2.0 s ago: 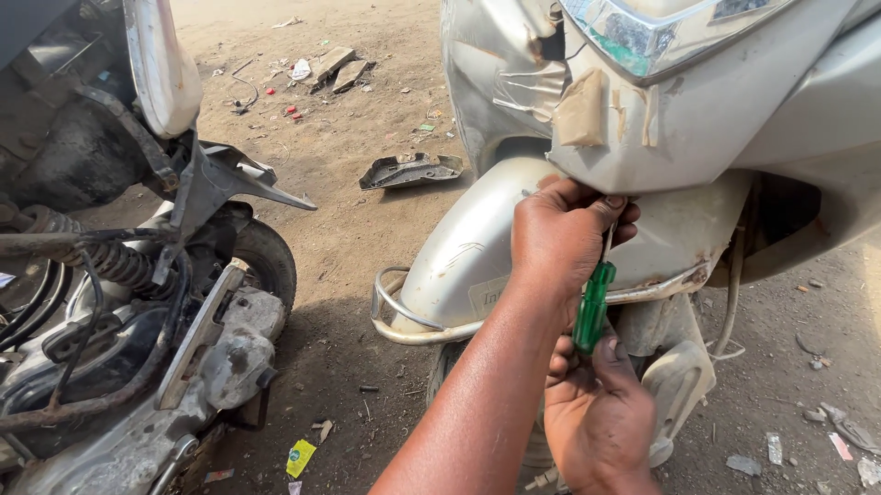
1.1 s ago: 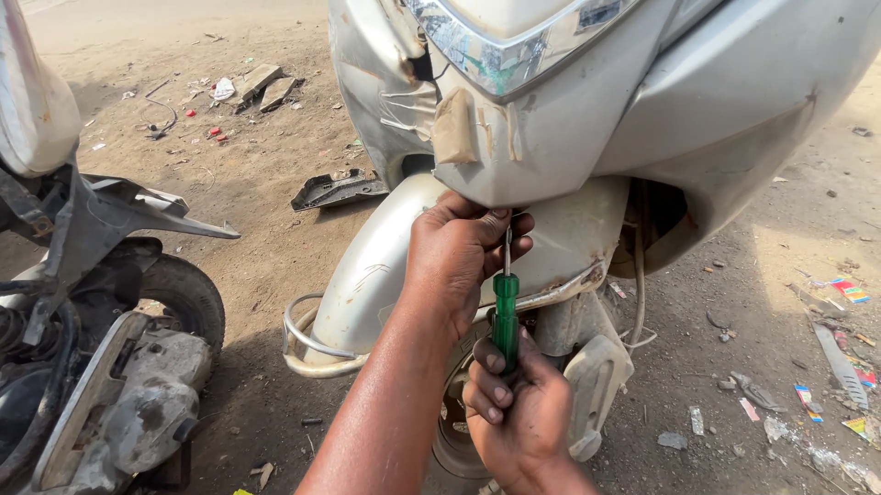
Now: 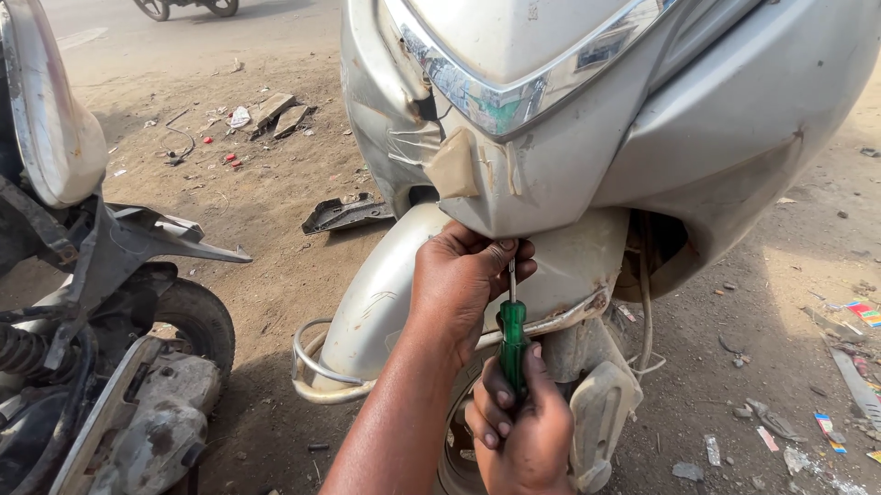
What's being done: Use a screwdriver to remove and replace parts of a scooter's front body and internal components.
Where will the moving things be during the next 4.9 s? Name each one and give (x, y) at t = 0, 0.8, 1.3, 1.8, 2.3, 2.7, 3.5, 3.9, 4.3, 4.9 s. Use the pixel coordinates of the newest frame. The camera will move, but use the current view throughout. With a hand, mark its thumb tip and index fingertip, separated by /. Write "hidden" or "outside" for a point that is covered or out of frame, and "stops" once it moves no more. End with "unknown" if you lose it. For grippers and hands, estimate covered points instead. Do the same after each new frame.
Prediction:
green-handled screwdriver: (512, 329) (517, 330) (514, 331) (514, 334) (519, 331) (523, 327) (523, 329) (528, 326) (532, 327) (536, 332)
left hand: (510, 239)/(517, 231) (513, 245)/(519, 238) (512, 246)/(519, 241) (511, 248)/(517, 242) (516, 249)/(522, 241) (518, 245)/(524, 238) (523, 244)/(528, 234) (525, 242)/(530, 233) (525, 243)/(530, 234) (533, 247)/(540, 237)
right hand: (533, 338)/(497, 342) (533, 345)/(518, 356) (552, 366)/(521, 347) (534, 360)/(511, 357) (551, 365)/(521, 351) (549, 366)/(528, 342) (558, 365)/(525, 356) (551, 356)/(540, 320) (562, 358)/(530, 332) (566, 369)/(536, 344)

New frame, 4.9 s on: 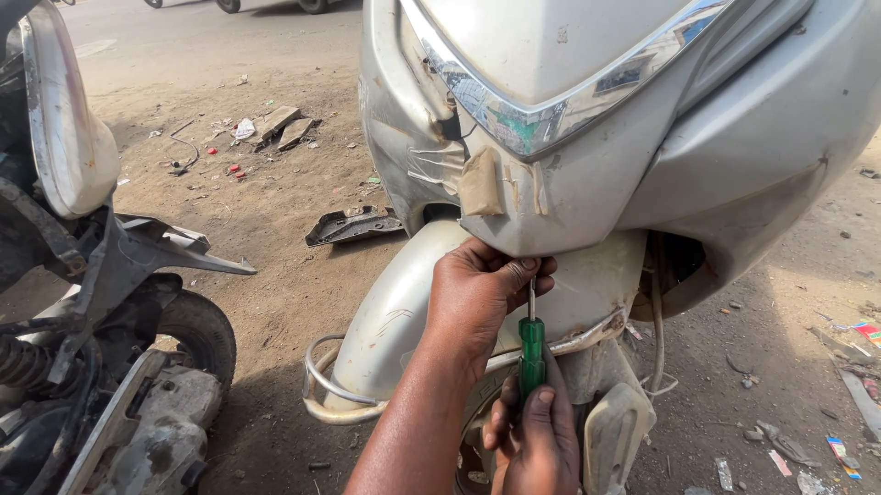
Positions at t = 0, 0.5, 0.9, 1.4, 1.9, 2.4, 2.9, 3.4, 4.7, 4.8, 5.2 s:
green-handled screwdriver: (533, 344) (534, 344) (535, 340) (532, 344) (532, 346) (537, 345) (538, 345) (539, 346) (547, 333) (548, 333) (542, 345)
right hand: (562, 381)/(533, 356) (552, 371)/(505, 345) (548, 367)/(518, 350) (556, 376)/(520, 360) (566, 379)/(538, 345) (560, 373)/(550, 333) (560, 353)/(520, 347) (565, 364)/(544, 334) (547, 341)/(552, 300) (550, 341)/(549, 301) (553, 333)/(511, 327)

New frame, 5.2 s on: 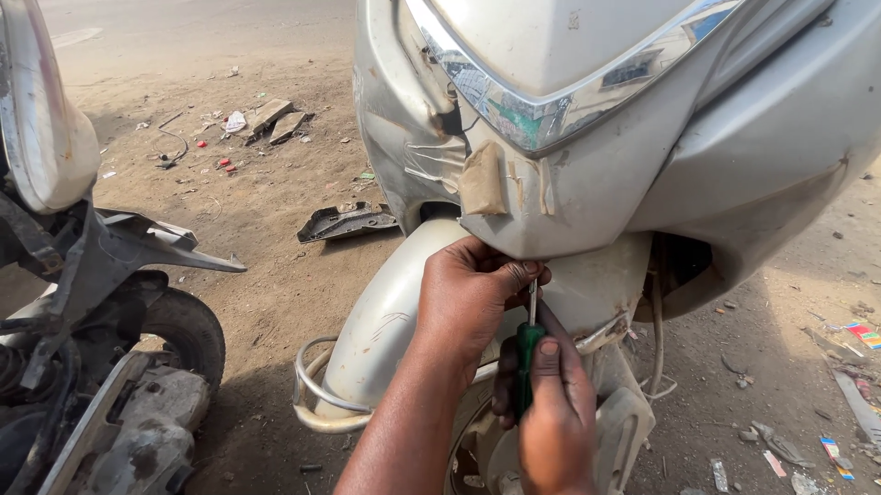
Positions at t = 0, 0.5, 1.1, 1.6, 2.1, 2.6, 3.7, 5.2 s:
green-handled screwdriver: (530, 345) (526, 347) (519, 337) (512, 353) (521, 342) (521, 342) (533, 349) (530, 379)
left hand: (532, 263)/(534, 260) (531, 269)/(527, 260) (527, 271)/(523, 261) (520, 278)/(519, 265) (520, 271)/(523, 261) (517, 269)/(524, 261) (535, 283)/(533, 275) (546, 311)/(545, 289)
right hand: (541, 333)/(500, 326) (544, 339)/(512, 314) (509, 342)/(535, 292) (511, 355)/(532, 305) (510, 359)/(537, 304) (514, 358)/(534, 307) (542, 354)/(545, 310) (550, 384)/(528, 353)

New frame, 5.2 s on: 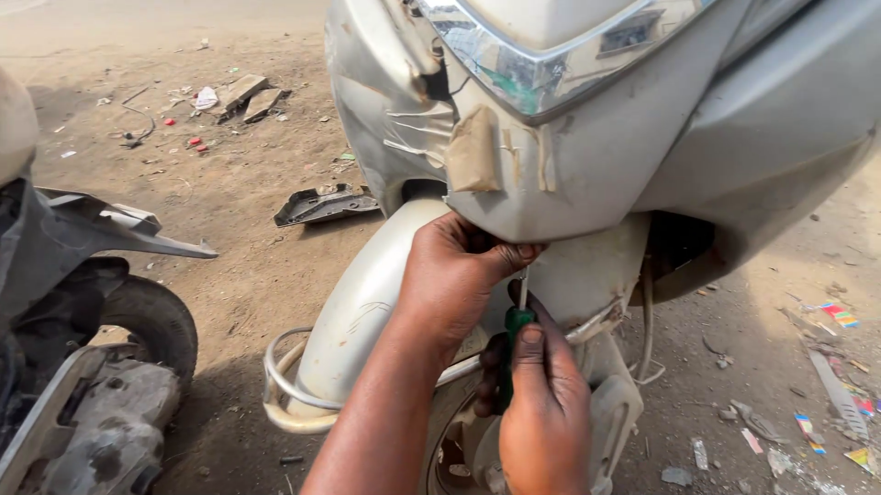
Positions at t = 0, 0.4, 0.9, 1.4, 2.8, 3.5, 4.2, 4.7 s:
right hand: (540, 326)/(518, 300) (554, 314)/(496, 292) (558, 316)/(521, 299) (548, 325)/(522, 301) (548, 307)/(517, 290) (557, 306)/(511, 300) (526, 312)/(524, 278) (563, 306)/(519, 297)

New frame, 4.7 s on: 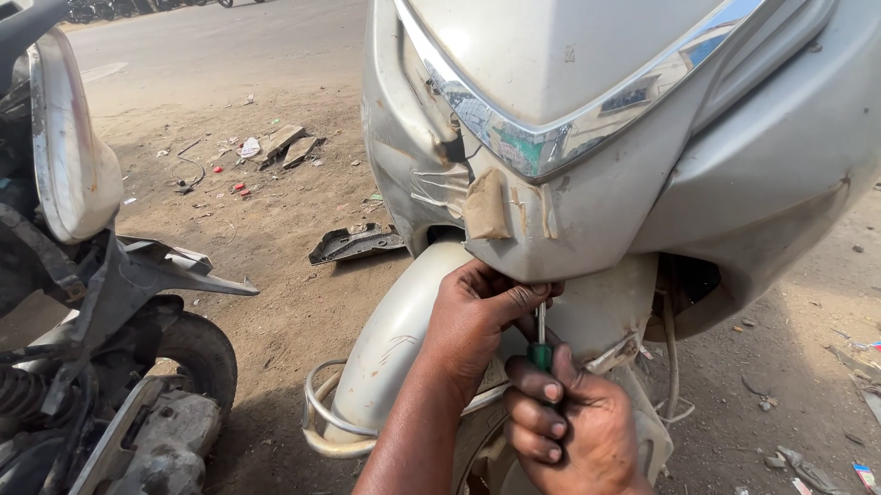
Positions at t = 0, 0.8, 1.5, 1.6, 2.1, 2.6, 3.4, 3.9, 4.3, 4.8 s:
green-handled screwdriver: (541, 357) (539, 368) (545, 366) (547, 363) (554, 366) (557, 373) (556, 375) (581, 380) (565, 377) (529, 379)
left hand: (544, 285)/(545, 277) (536, 288)/(539, 278) (539, 297)/(542, 285) (545, 295)/(545, 286) (553, 303)/(552, 286) (550, 304)/(550, 283) (560, 311)/(557, 291) (575, 314)/(571, 294) (573, 314)/(572, 303) (534, 313)/(537, 295)
right hand: (571, 346)/(528, 337) (545, 345)/(524, 333) (557, 358)/(539, 333) (563, 354)/(542, 330) (567, 365)/(546, 339) (577, 378)/(567, 334) (558, 383)/(566, 330) (575, 392)/(578, 344) (571, 381)/(576, 326) (536, 388)/(542, 344)

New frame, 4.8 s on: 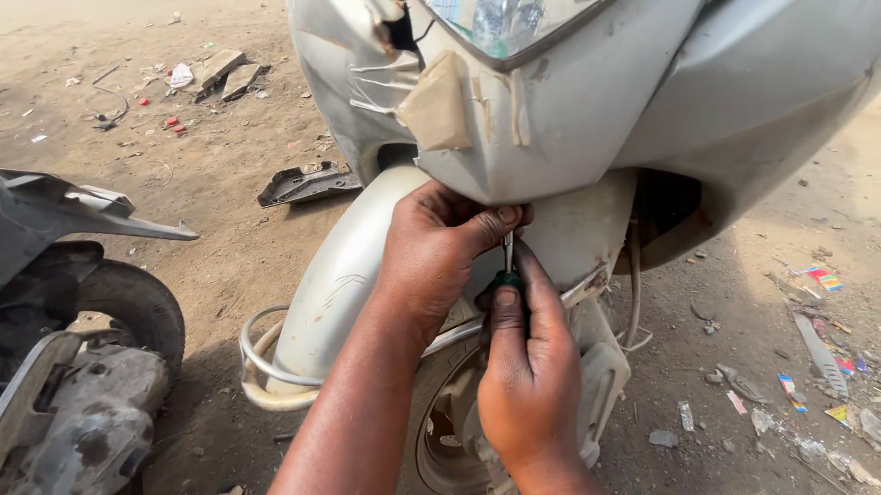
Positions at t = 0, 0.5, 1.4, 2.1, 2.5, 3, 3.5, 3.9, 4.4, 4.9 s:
green-handled screwdriver: (507, 283) (518, 295) (664, 404) (641, 434) (628, 392) (594, 376) (654, 410) (662, 413) (656, 408) (640, 410)
left hand: (514, 213)/(516, 196) (521, 212)/(523, 207) (650, 414)/(629, 373) (618, 413)/(632, 386) (606, 418)/(602, 366) (589, 359)/(591, 344) (617, 388)/(622, 350) (657, 412)/(617, 367) (641, 412)/(620, 390) (624, 435)/(598, 402)
right hand: (515, 291)/(521, 248) (538, 285)/(521, 246) (667, 421)/(639, 384) (631, 439)/(622, 400) (618, 398)/(604, 379) (581, 385)/(592, 366) (621, 413)/(615, 392) (634, 419)/(632, 394) (626, 415)/(615, 380) (617, 414)/(604, 388)

